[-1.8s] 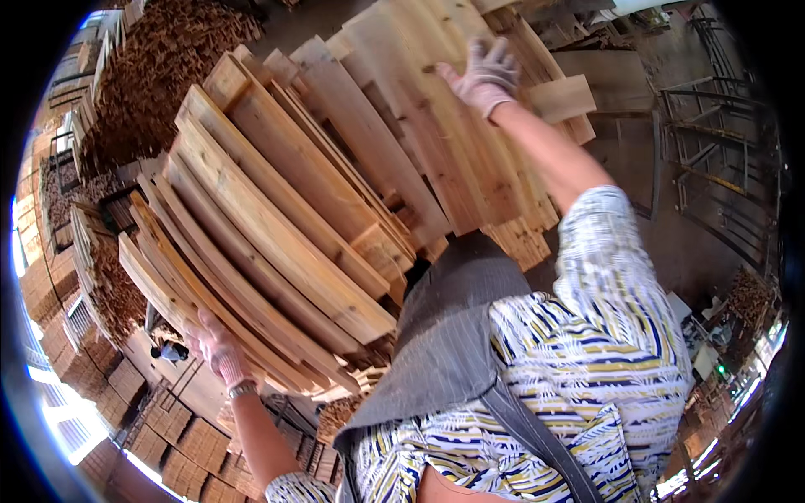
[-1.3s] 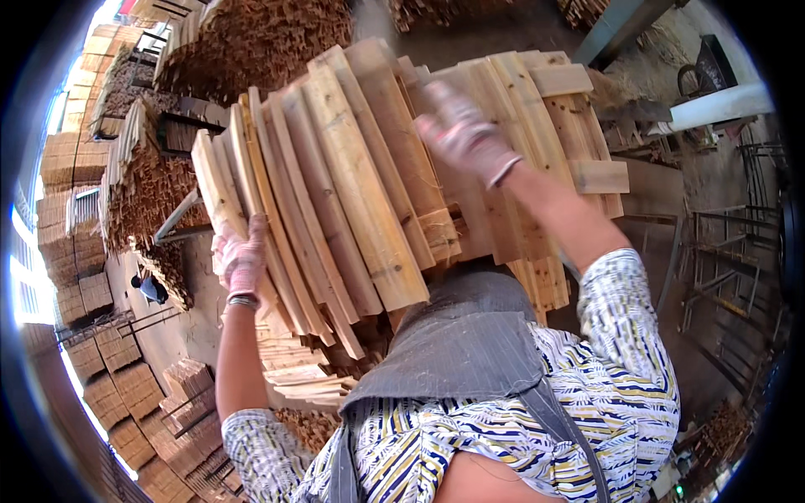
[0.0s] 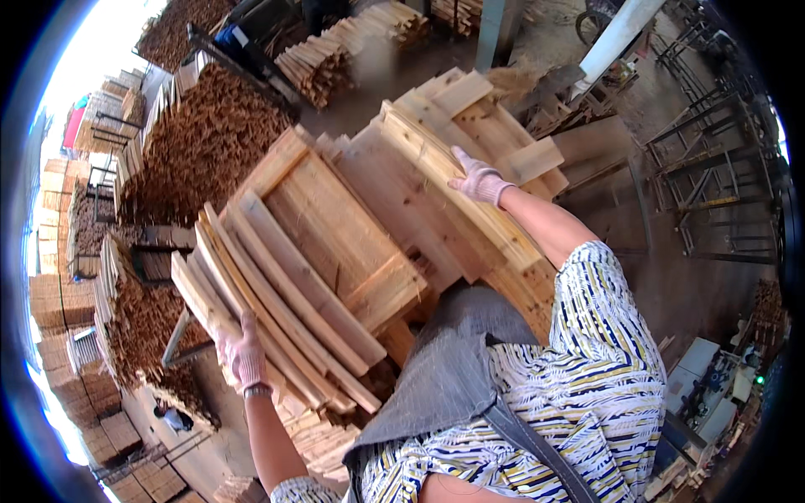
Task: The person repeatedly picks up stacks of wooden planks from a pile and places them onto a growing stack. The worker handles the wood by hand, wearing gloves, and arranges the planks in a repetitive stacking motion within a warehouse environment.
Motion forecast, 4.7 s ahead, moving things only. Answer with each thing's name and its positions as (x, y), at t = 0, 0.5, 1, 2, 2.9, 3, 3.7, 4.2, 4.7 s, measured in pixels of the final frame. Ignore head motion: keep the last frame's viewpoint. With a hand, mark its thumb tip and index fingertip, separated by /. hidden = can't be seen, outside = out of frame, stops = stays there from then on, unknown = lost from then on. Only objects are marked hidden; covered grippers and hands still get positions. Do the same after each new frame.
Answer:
bundle of wooden planks: (255, 314) (256, 307) (253, 306) (260, 346) (260, 328) (259, 325) (259, 317) (259, 304) (261, 301)
small bunch of pale planks: (455, 182) (469, 167) (496, 118) (497, 184) hidden hidden hidden hidden hidden
wooden plank: hidden hidden hidden (311, 299) (428, 139) (480, 153) (522, 217) (555, 251) (522, 235)
left hand: (247, 313)/(215, 330) (248, 307)/(213, 321) (244, 310)/(215, 327) (258, 332)/(224, 346) (259, 314)/(217, 324) (256, 310)/(214, 316) (259, 310)/(216, 313) (262, 296)/(226, 302) (265, 296)/(229, 303)
right hand: (452, 182)/(457, 149) (465, 183)/(472, 145) (497, 140)/(502, 109) (289, 310)/(301, 261) (427, 193)/(453, 131) (468, 219)/(488, 161) (549, 225)/(501, 205) (553, 240)/(551, 234) (522, 227)/(530, 230)

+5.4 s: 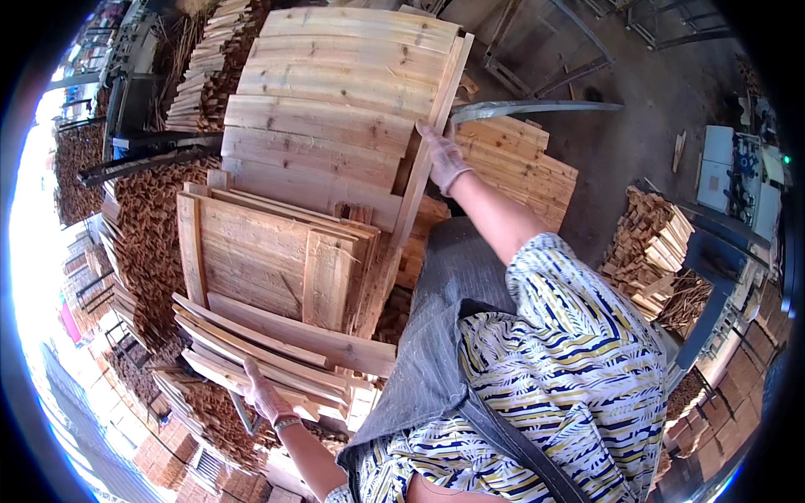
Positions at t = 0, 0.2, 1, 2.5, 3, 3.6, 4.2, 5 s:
wooden plank: (428, 151) (428, 155) (413, 218) (399, 72) (322, 105) (252, 104) (260, 116) (260, 116)
wooden plank: hidden hidden hidden hidden (360, 129) (360, 129) (360, 129) (408, 112)
left hand: (246, 358)/(238, 377) (243, 359)/(240, 377) (248, 356)/(238, 378) (262, 372)/(247, 398) unknown
right hand: (425, 122)/(433, 115) (421, 125)/(439, 122) (418, 184)/(412, 187) (391, 99)/(401, 45) (329, 119)/(292, 111) (255, 102)/(238, 125) (268, 137)/(244, 124) (405, 101)/(379, 120)

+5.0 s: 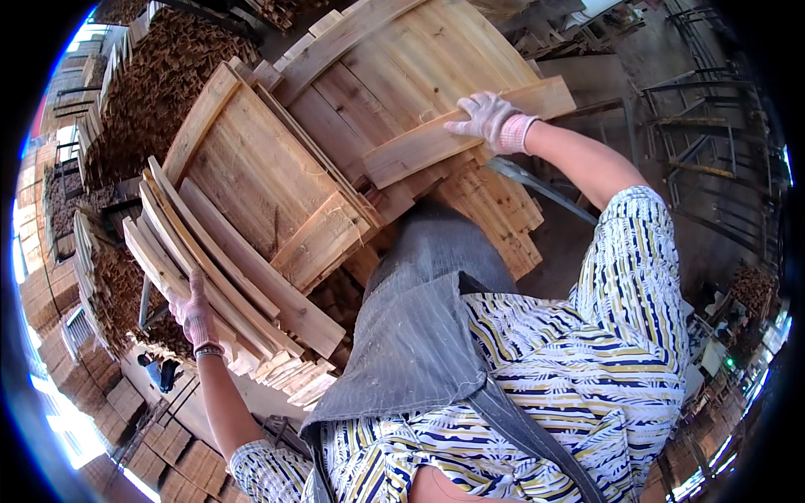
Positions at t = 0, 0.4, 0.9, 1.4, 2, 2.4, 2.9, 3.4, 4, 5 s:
bundle of wooden planks: (199, 277) (191, 283) (204, 294) (207, 316) (183, 318) (185, 300) (184, 297) (186, 307) (181, 289) hidden
bunch of knotty yellow planks: hidden hidden hidden hidden (237, 231) (361, 62) (443, 68) (437, 72) (443, 66) (443, 66)
left hand: (198, 270)/(164, 287) (194, 275)/(161, 285) (203, 283)/(171, 297) (204, 333)/(175, 330) (194, 315)/(169, 312) (208, 299)/(170, 302) (210, 303)/(170, 302) (208, 301)/(168, 301) (202, 294)/(164, 297) (270, 69)/(271, 36)
right hand: (482, 128)/(450, 126) (465, 126)/(449, 123) (463, 167)/(434, 136) (198, 300)/(210, 246) (182, 294)/(193, 222) (298, 100)/(301, 6) (419, 62)/(426, 22) (420, 81)/(419, 36) (330, 133)/(340, 93) (340, 108)/(348, 78)

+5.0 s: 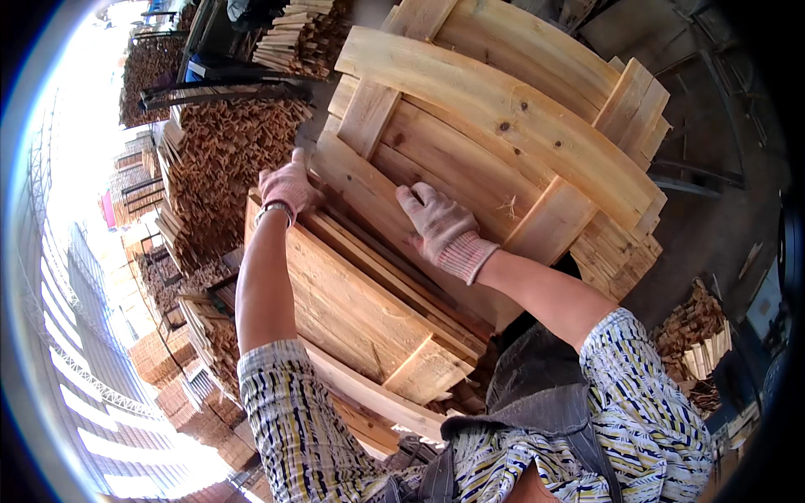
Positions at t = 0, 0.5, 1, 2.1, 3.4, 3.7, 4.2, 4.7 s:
bundle of wooden planks: hidden hidden (317, 417) (318, 407) (338, 433) (357, 431) (355, 424) (326, 413)
bunch of knotty yellow planks: (516, 113) (516, 113) (526, 114) (507, 122) (501, 141) stops
brownish wooden plank: (409, 226) (393, 249) (409, 275) stops
pinkish wooden plank: (371, 396) (371, 396) (371, 396) (371, 396) (345, 412) (350, 406) (349, 385) (370, 370)
left hand: (314, 197)/(295, 154) (310, 190)/(285, 146) (325, 424)/(305, 433) (335, 409)/(313, 423) (338, 439)/(333, 422) (358, 445)/(338, 428) (368, 435)/(342, 424) (353, 416)/(326, 408)
right hand: (411, 234)/(406, 190) (391, 242)/(380, 214) (535, 179)/(507, 107) (500, 179)/(497, 125) (322, 440)/(322, 409) (340, 430)/(345, 419) (363, 428)/(324, 411) (346, 434)/(334, 386)

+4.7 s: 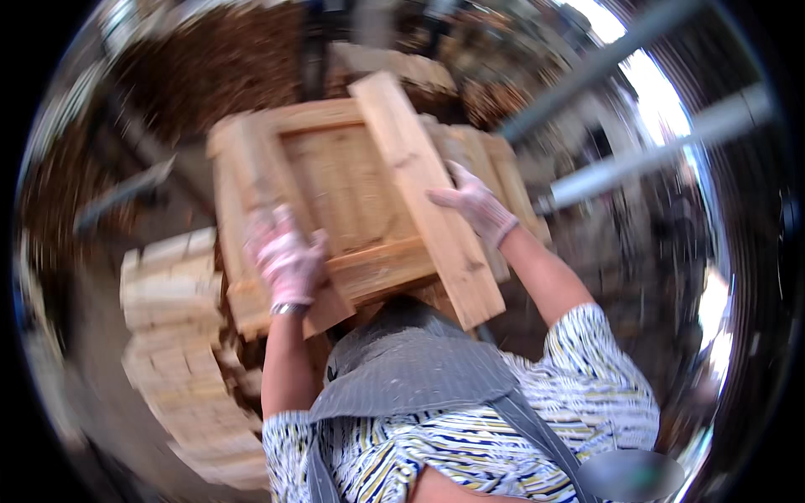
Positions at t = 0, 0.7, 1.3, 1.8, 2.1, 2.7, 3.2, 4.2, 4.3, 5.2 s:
bundle of wooden planks: (274, 214) (310, 183) (312, 185) (315, 180) (307, 182) (292, 196) (291, 193) (300, 204) (298, 209) (304, 204)
pinkish wooden plank: (428, 195) (530, 189) (529, 171) (532, 191) (541, 181) (487, 113) (478, 118) (523, 281) (518, 285) (510, 269)
left hand: (318, 235)/(279, 210) (317, 220)/(291, 182) (317, 221)/(291, 183) (319, 222)/(290, 184) (314, 228)/(284, 190) (326, 234)/(283, 203) (332, 235)/(289, 205) (308, 216)/(281, 185) (307, 218)/(279, 186) (318, 216)/(288, 181)
right hand: (429, 195)/(442, 168) (533, 188)/(533, 181) (523, 188)/(538, 172) (528, 199)/(542, 181) (538, 191)/(544, 173) (469, 123)/(467, 120) (476, 131)/(471, 127) (528, 265)/(522, 269) (523, 267)/(517, 272) (525, 260)/(522, 262)

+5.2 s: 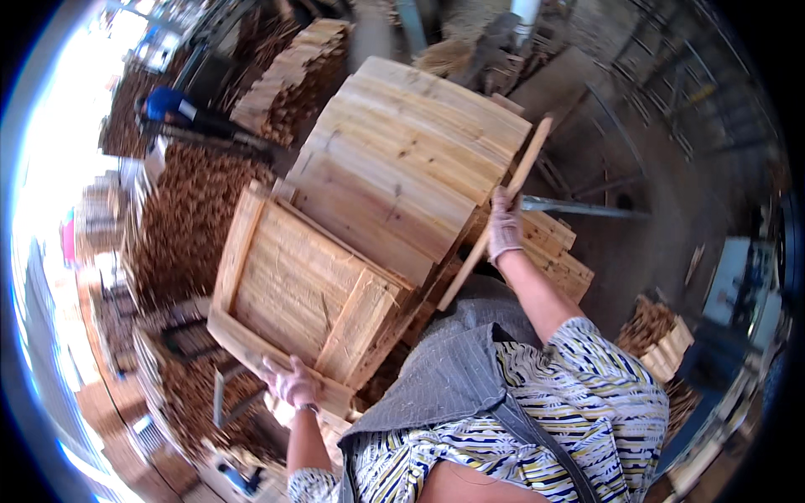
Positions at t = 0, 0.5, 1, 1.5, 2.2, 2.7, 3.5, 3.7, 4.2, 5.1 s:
bundle of wooden planks: (274, 371) (276, 365) (273, 368) (268, 364) (260, 358) (260, 358) (260, 358) (260, 358) (260, 358) (279, 386)
pinkish wooden plank: (498, 214) (470, 196) (467, 183) (454, 203) (454, 203) (454, 203) (458, 179) (463, 166) (435, 183) (392, 302)
wooden plank: hidden hidden hidden (268, 340) (407, 131) (349, 129) (335, 143) stops
left hand: (293, 356)/(262, 356) (296, 357)/(265, 359) (298, 356)/(261, 366) (292, 349)/(261, 329) (350, 264)/(298, 271) unknown
right hand: (504, 193)/(512, 183) (487, 207)/(452, 200) (482, 204)/(445, 198) (350, 264)/(344, 220) (420, 147)/(386, 130) (366, 133)/(334, 141) (484, 184)/(443, 177) (486, 170)/(452, 168) (468, 174)/(435, 184) (327, 394)/(295, 375)

